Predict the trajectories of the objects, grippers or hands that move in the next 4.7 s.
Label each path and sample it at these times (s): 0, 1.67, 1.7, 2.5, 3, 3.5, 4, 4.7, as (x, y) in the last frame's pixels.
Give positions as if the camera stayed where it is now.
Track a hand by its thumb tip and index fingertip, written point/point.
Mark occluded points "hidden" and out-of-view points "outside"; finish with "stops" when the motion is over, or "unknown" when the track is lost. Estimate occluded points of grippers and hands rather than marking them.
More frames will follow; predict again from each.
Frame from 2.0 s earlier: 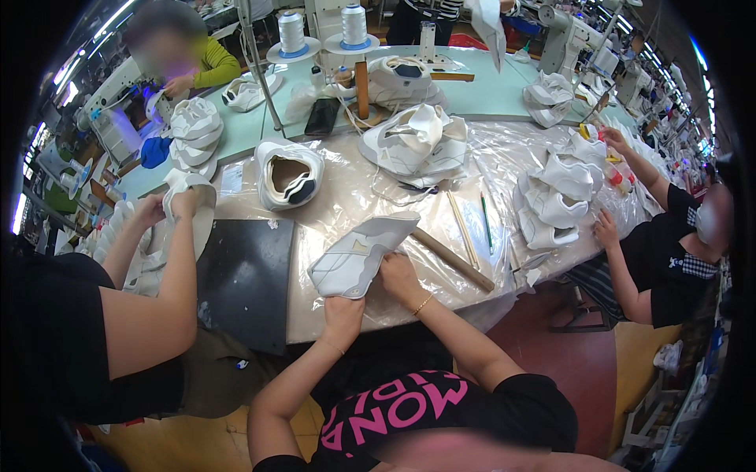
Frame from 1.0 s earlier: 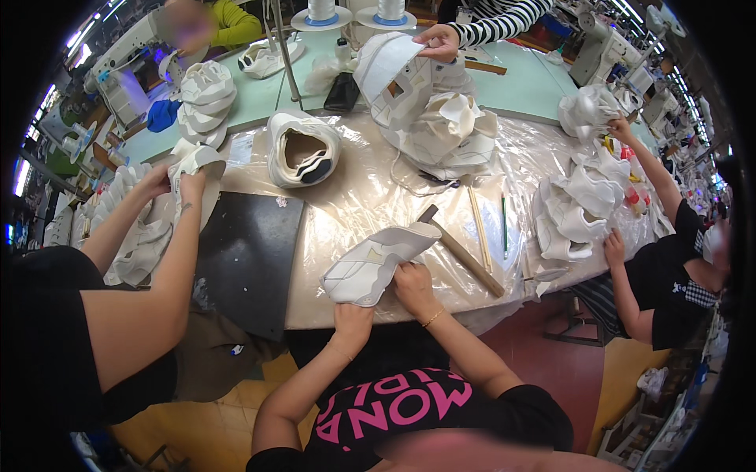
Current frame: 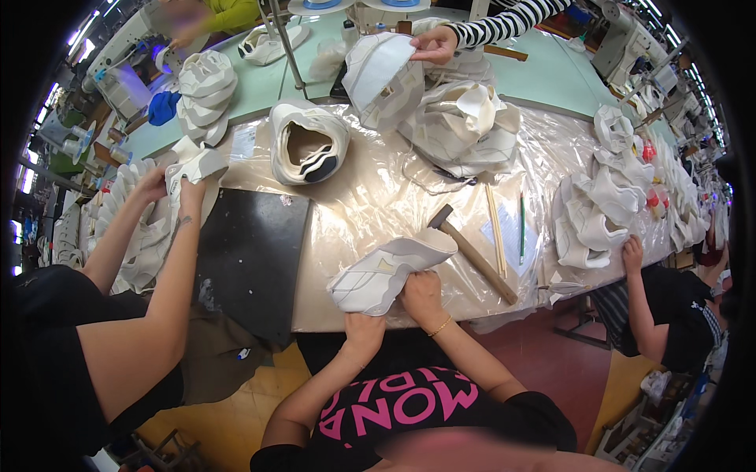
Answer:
white shoe upper: (385, 271) (426, 273) (425, 274) (425, 271) (426, 271) (437, 262) stops
white shoe upper with pale blue heel panel: (383, 80) (378, 91) (378, 93) (378, 87) (359, 98) (350, 164) (344, 168) (358, 178)
left hand: (380, 308)/(382, 286) (385, 94)/(352, 63) (384, 96)/(353, 64) (380, 103)/(357, 62) (364, 102)/(338, 66) (300, 179)/(268, 106) (285, 191)/(274, 123) (333, 199)/(321, 158)
right hand: (401, 284)/(405, 283) (393, 277)/(399, 276) (393, 277)/(399, 276) (393, 273)/(400, 271) (394, 272)/(400, 269) (401, 268)/(406, 266) stops

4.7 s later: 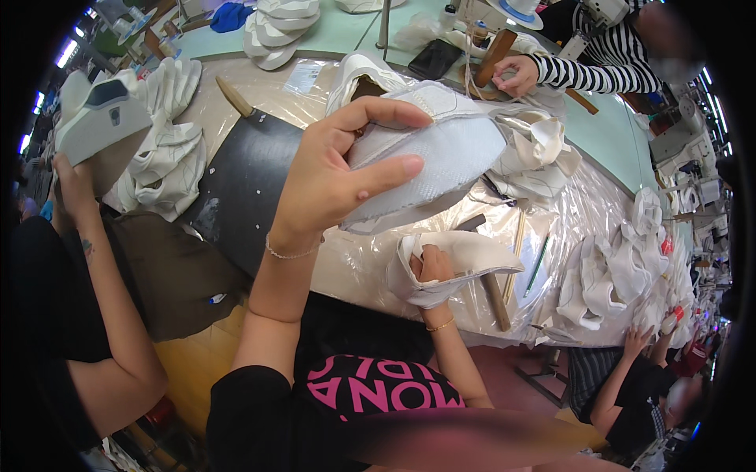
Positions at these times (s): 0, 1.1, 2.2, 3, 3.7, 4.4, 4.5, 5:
white shoe upper with pale blue heel panel: (425, 156) (439, 161) (446, 145) (509, 75) (532, 64) (500, 68) (501, 67) (516, 39)
left hand: (421, 167)/(420, 121) (412, 174)/(430, 114) (420, 168)/(434, 86) (510, 76)/(507, 12) (475, 67)/(504, 84) (480, 62)/(485, 57) (489, 60)/(491, 54) (510, 113)/(502, 109)

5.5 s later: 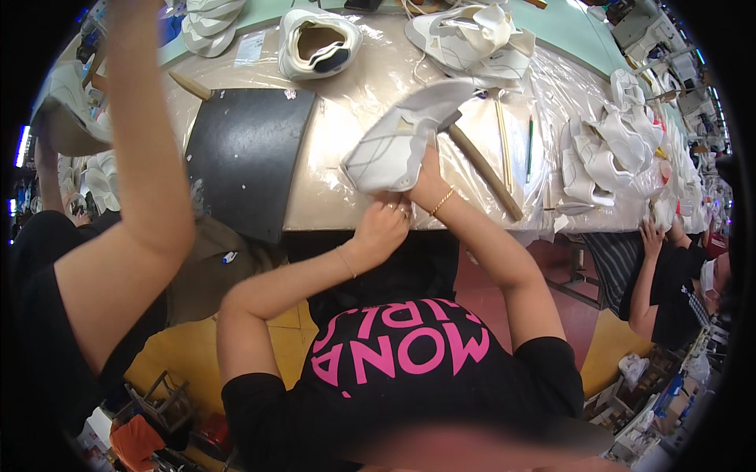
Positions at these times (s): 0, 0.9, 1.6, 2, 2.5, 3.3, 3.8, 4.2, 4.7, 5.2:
white shoe upper: (402, 139) (413, 197) (418, 195) (406, 189) (409, 176) (415, 172) (411, 171) (403, 120) (389, 180) (396, 166)
left hand: (398, 220)/(398, 211) (396, 232)/(395, 202) (407, 225)/(401, 194) (401, 225)/(405, 199) (406, 216)/(409, 192) (409, 203)/(411, 181) (404, 208)/(403, 192) (404, 172)/(403, 165) (366, 203)/(354, 198) (376, 207)/(366, 199)
right hand: (383, 157)/(378, 143) (400, 194)/(401, 183) (415, 181)/(407, 176) (407, 201)/(407, 184) (408, 187)/(411, 168) (413, 180)/(416, 167) (416, 186)/(411, 173) (430, 173)/(422, 165) (385, 184)/(383, 171) (388, 188)/(393, 179)

